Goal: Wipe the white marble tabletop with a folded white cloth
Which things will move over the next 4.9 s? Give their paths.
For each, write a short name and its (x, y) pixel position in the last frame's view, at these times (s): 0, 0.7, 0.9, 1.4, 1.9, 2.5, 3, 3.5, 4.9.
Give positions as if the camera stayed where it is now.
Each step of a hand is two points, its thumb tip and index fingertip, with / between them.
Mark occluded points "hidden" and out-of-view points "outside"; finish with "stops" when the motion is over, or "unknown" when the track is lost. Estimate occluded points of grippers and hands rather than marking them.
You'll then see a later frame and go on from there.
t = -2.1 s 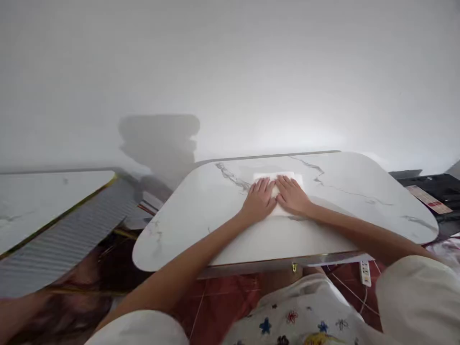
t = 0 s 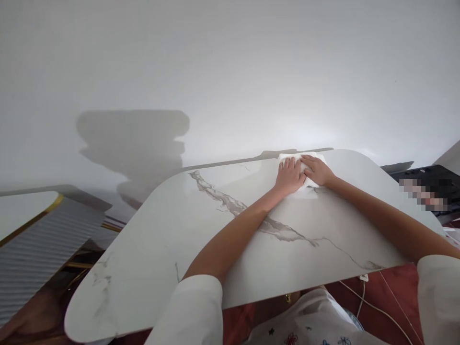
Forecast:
folded white cloth: (300, 171) (310, 161) (315, 164) (327, 181) (342, 215) (326, 228) (307, 181) (300, 162) (338, 172)
left hand: (301, 172)/(299, 161) (310, 164)/(308, 154) (315, 168)/(313, 157) (326, 186)/(324, 172) (343, 222)/(337, 199) (321, 236)/(320, 210) (303, 185)/(305, 172) (299, 166)/(300, 156) (337, 177)/(336, 164)
right hand: (304, 170)/(298, 160) (313, 162)/(307, 152) (318, 165)/(312, 155) (328, 182)/(322, 169) (344, 217)/(335, 197) (326, 232)/(319, 208) (308, 182)/(305, 170) (303, 164)/(299, 155) (340, 174)/(334, 162)

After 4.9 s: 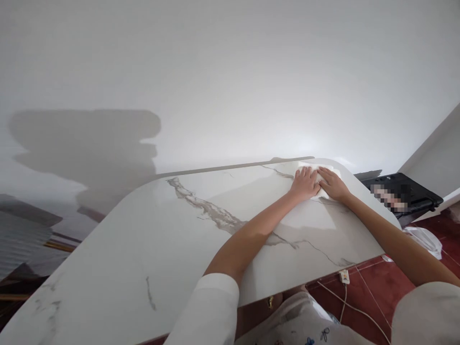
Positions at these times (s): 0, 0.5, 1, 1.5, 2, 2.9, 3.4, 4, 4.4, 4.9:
folded white cloth: (318, 179) (328, 205) (347, 221) (333, 187) (322, 173) (310, 175) (331, 171) (355, 194) (369, 220) (375, 204)
left hand: (317, 184)/(316, 172) (330, 212)/(326, 194) (352, 229)/(342, 205) (338, 193)/(332, 179) (326, 175)/(323, 166) (313, 178)/(308, 167) (333, 174)/(331, 165) (358, 198)/(352, 184) (375, 226)/(365, 205) (383, 209)/(374, 192)
right hand: (320, 181)/(315, 170) (331, 208)/(325, 193) (349, 221)/(339, 202) (337, 189)/(330, 178) (326, 173)/(319, 165) (314, 176)/(306, 166) (332, 172)/(327, 163) (357, 195)/(350, 182) (372, 221)/(363, 203) (379, 204)/(371, 191)

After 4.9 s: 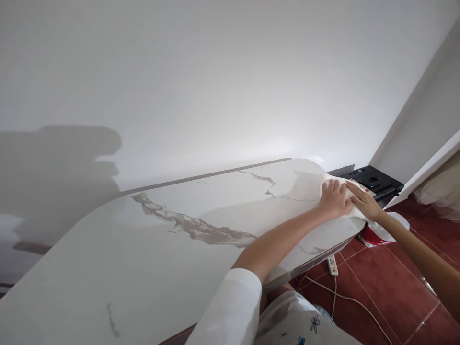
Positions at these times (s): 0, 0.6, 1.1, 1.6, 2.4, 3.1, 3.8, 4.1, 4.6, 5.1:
folded white cloth: (346, 196) (318, 170) (297, 162) (279, 167) (180, 204) outside (40, 319) (81, 260) (117, 219) (130, 202)
left hand: (351, 199)/(343, 184) (321, 171)/(319, 163) (297, 163)/(298, 156) (277, 169)/(279, 161) (176, 208)/(182, 193) outside unknown
right hand: (349, 195)/(342, 184) (319, 169)/(314, 166) (300, 161)/(298, 155) (281, 166)/(280, 159) (179, 204)/(182, 191) outside (42, 322)/(48, 301) (79, 263)/(84, 245) (110, 220)/(116, 206) (126, 202)/(130, 192)

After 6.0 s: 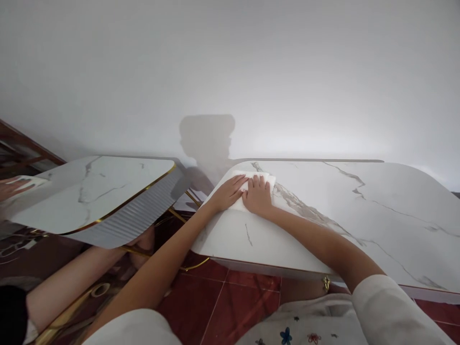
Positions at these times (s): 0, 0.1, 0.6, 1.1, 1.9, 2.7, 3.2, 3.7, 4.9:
folded white cloth: (246, 190) (242, 196) (234, 230) (253, 200) (260, 167) (277, 169) (270, 191) (252, 227) (279, 173)
left hand: (243, 190)/(249, 179) (239, 197)/(245, 185) (229, 230)/(237, 210) (250, 201)/(255, 188) (257, 167)/(260, 160) (273, 169)/(278, 162) (266, 191)/(270, 180) (245, 228)/(252, 206) (276, 174)/(279, 166)
right hand: (245, 190)/(250, 178) (241, 197)/(246, 184) (233, 231)/(237, 210) (254, 201)/(258, 185) (260, 166)/(263, 158) (277, 169)/(280, 161) (269, 192)/(273, 179) (249, 230)/(253, 207) (279, 175)/(279, 165)

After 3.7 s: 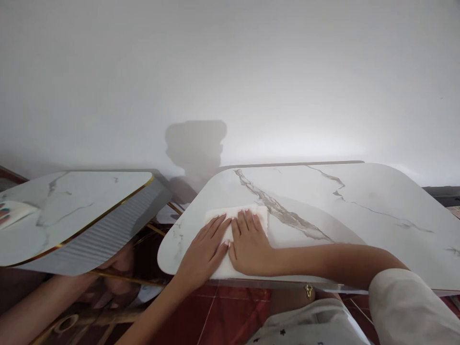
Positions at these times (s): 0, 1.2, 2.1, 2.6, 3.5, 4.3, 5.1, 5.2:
folded white cloth: (232, 240) (262, 179) (277, 170) (276, 191) (268, 244) (278, 183) (287, 168) (288, 168)
left hand: (225, 240)/(232, 217) (260, 181)/(263, 172) (273, 172)/(277, 164) (271, 191)/(274, 181) (263, 246)/(267, 223) (275, 184)/(277, 175) (284, 169)/(287, 162) (285, 170)/(288, 162)
right hand: (228, 243)/(233, 218) (262, 182)/(263, 171) (277, 171)/(278, 163) (275, 193)/(277, 180) (269, 250)/(268, 223) (279, 185)/(278, 174) (288, 169)/(287, 161) (290, 170)/(288, 161)

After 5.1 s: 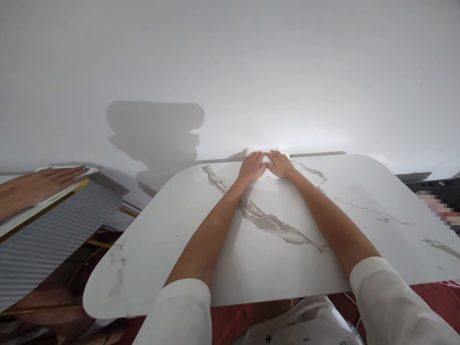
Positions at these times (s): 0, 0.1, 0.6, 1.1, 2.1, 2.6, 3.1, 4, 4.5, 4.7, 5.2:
folded white cloth: (267, 162) (268, 163) (267, 182) (256, 216) (271, 206) (268, 174) (268, 163) (278, 182) (272, 226) (271, 248) (289, 226)
left hand: (263, 163)/(266, 155) (264, 164)/(267, 156) (262, 184)/(266, 171) (249, 220)/(254, 200) (265, 209)/(266, 192) (264, 175)/(265, 164) (264, 164)/(267, 156) (274, 186)/(276, 173) (268, 232)/(270, 209) (267, 251)/(269, 224) (285, 232)/(285, 209)
right hand: (268, 163)/(266, 154) (269, 164)/(268, 154) (267, 185)/(267, 171) (254, 222)/(255, 200) (270, 211)/(269, 192) (267, 176)/(267, 164) (269, 164)/(266, 155) (279, 186)/(277, 172) (273, 234)/(271, 210) (273, 254)/(270, 224) (292, 233)/(286, 209)

